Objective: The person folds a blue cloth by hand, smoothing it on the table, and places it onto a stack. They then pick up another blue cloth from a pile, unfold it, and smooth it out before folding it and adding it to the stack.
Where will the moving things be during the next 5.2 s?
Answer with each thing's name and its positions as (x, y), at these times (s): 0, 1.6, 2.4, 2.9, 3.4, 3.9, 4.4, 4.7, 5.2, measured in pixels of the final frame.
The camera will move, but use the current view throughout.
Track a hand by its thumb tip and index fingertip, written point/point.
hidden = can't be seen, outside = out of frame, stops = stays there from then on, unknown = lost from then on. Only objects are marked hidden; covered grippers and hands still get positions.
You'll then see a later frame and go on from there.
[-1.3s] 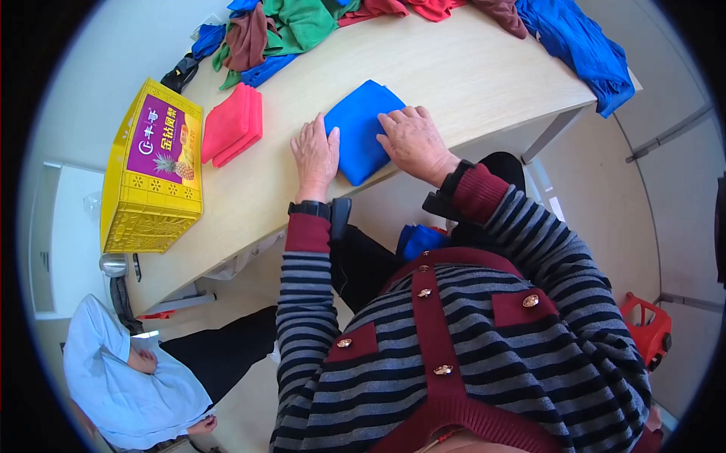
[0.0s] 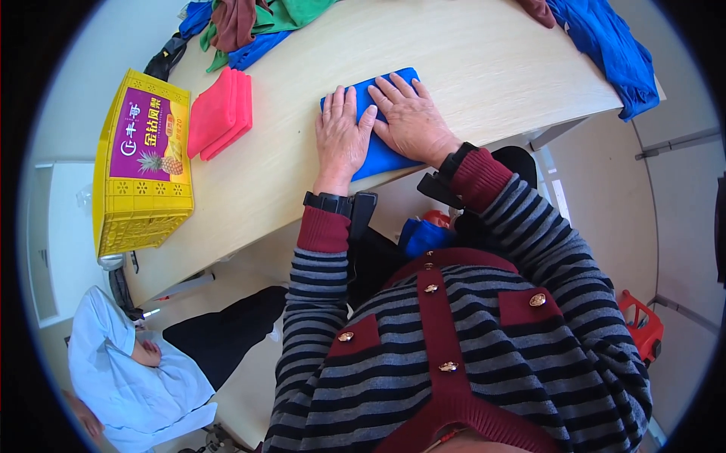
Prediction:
blue cloth: (372, 125) (372, 125) (372, 125) (372, 125) (342, 125) stops
left hand: (375, 109)/(350, 87) (594, 434)/(597, 421) (490, 441)/(500, 428) (359, 164)/(358, 148) (304, 140)/(305, 126) (332, 143)/(317, 122) (333, 141)/(317, 120) (337, 140)/(320, 118) (341, 148)/(322, 125)
right hand: (370, 117)/(373, 86) (378, 135)/(371, 110) unknown

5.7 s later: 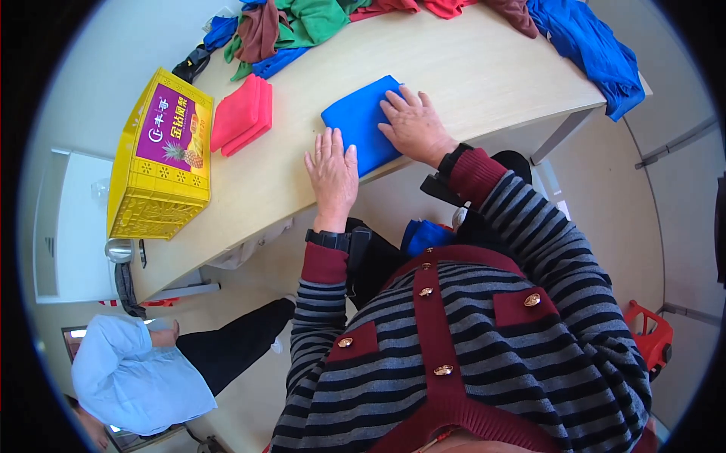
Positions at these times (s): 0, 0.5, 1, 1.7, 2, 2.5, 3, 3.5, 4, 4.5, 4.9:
blue cloth: (365, 122) (365, 122) (350, 164) (240, 133) (206, 91) (214, 113) (228, 107) stops
left hand: (352, 146)/(334, 129) (367, 128)/(349, 110) (339, 200)/(343, 195) (215, 138)/(221, 134) (194, 102)/(201, 100) (209, 121)/(221, 121) (332, 150)/(334, 154) (340, 155)/(341, 158) (348, 156)/(347, 157) stops
right hand: (382, 125)/(381, 98) (367, 115)/(372, 89) (356, 153)/(351, 123) (404, 126)/(403, 103) (404, 129)/(406, 103) (401, 129)/(404, 103) (425, 123)/(418, 108) outside/(484, 0) outside outside outside

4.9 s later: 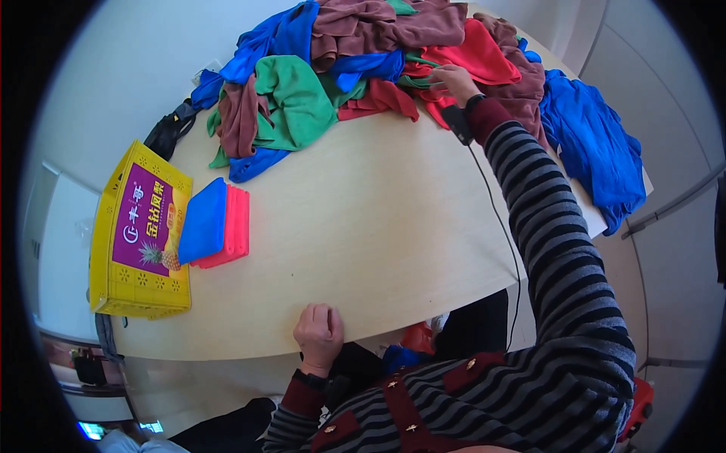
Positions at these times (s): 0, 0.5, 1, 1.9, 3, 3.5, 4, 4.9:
blue cloth: (365, 67) (365, 67) (361, 47) (462, 250) (423, 278) (439, 296) (436, 296) (444, 373)
left hand: (330, 310)/(331, 313) (335, 314)/(334, 314) (336, 312)/(333, 313) (365, 297)/(359, 290) (385, 243)/(378, 232) (415, 299)/(417, 293) (428, 223)/(424, 214) (448, 332)/(444, 323)
right hand: (434, 68)/(433, 70) (398, 79)/(402, 77) (400, 49)/(399, 55) (544, 239)/(538, 244) (495, 296)/(481, 287) (513, 291)/(502, 286) (524, 289)/(512, 284) (473, 291)/(460, 273)

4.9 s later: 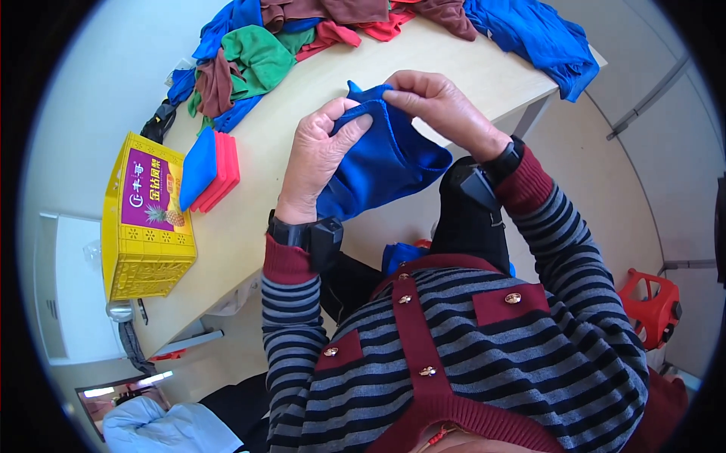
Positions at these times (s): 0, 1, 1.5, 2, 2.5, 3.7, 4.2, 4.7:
blue cloth: (380, 156) (382, 157) (374, 153) (401, 152) (424, 148) (455, 137) (450, 130) (378, 74)
left hand: (371, 120)/(371, 120) (323, 170)/(322, 165) (272, 178)/(271, 175) (346, 110)/(346, 107) (390, 96)/(393, 93) (434, 78)/(434, 74) (402, 69)/(398, 64) (209, 73)/(211, 66)
right hand: (385, 92)/(379, 92) (419, 111)/(417, 108) (463, 87)/(458, 83) (493, 127)/(487, 129) (501, 138)/(496, 141) (525, 150)/(518, 151) (544, 134)/(537, 134) (563, 16)/(549, 8)

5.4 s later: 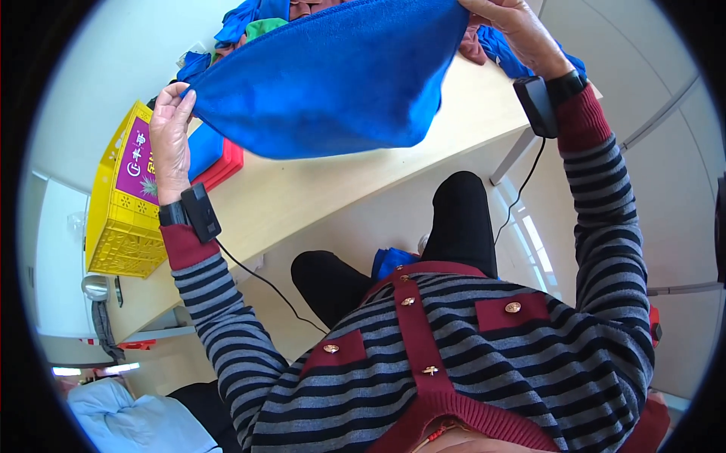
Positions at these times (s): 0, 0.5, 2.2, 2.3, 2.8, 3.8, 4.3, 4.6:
blue cloth: (335, 82) (316, 93) (353, 136) (353, 139) (354, 146) (335, 150) (338, 152) (337, 158)
left hand: (194, 89)/(196, 81) (169, 80)/(170, 79) (323, 215)/(323, 209) (314, 227)/(317, 216) (324, 232)/(323, 219) (364, 208)/(367, 188) (360, 200)/(359, 197) (366, 226)/(361, 226)
right hand: outside/(446, 4) (415, 5)/(411, 20) (439, 123)/(437, 128) (441, 122)/(438, 128) (443, 125)/(442, 132) (375, 199)/(380, 204) (388, 168)/(388, 176) (415, 184)/(412, 188)

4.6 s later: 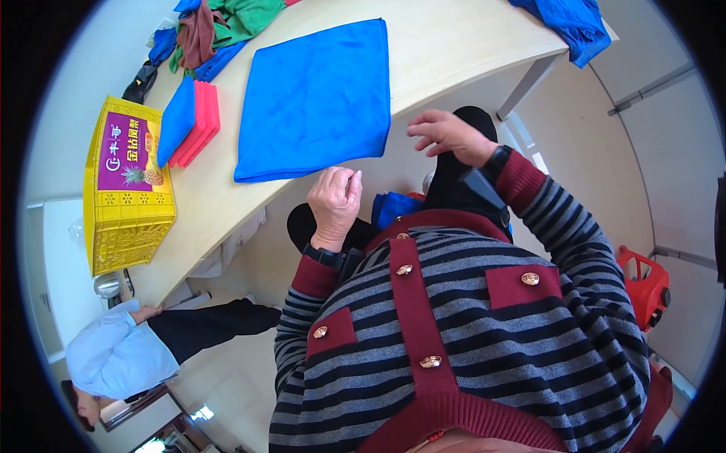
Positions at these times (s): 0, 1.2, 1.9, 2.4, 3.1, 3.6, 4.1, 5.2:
blue cloth: (316, 102) (309, 97) (265, 109) (304, 63) (313, 68) (320, 88) stops
left hand: (357, 175)/(351, 176) (329, 158)/(327, 146) (184, 163)/(175, 161) (142, 99)/(141, 94) (259, 161)/(258, 155) (262, 187)/(261, 178) (319, 102)/(300, 83) (264, 91)/(248, 83)
right hand: (410, 123)/(408, 127) (378, 101)/(369, 89) (402, 23)/(396, 17) outside (414, 47)/(408, 46) (421, 88)/(421, 82) (347, 89)/(347, 59) (347, 39)/(351, 19)

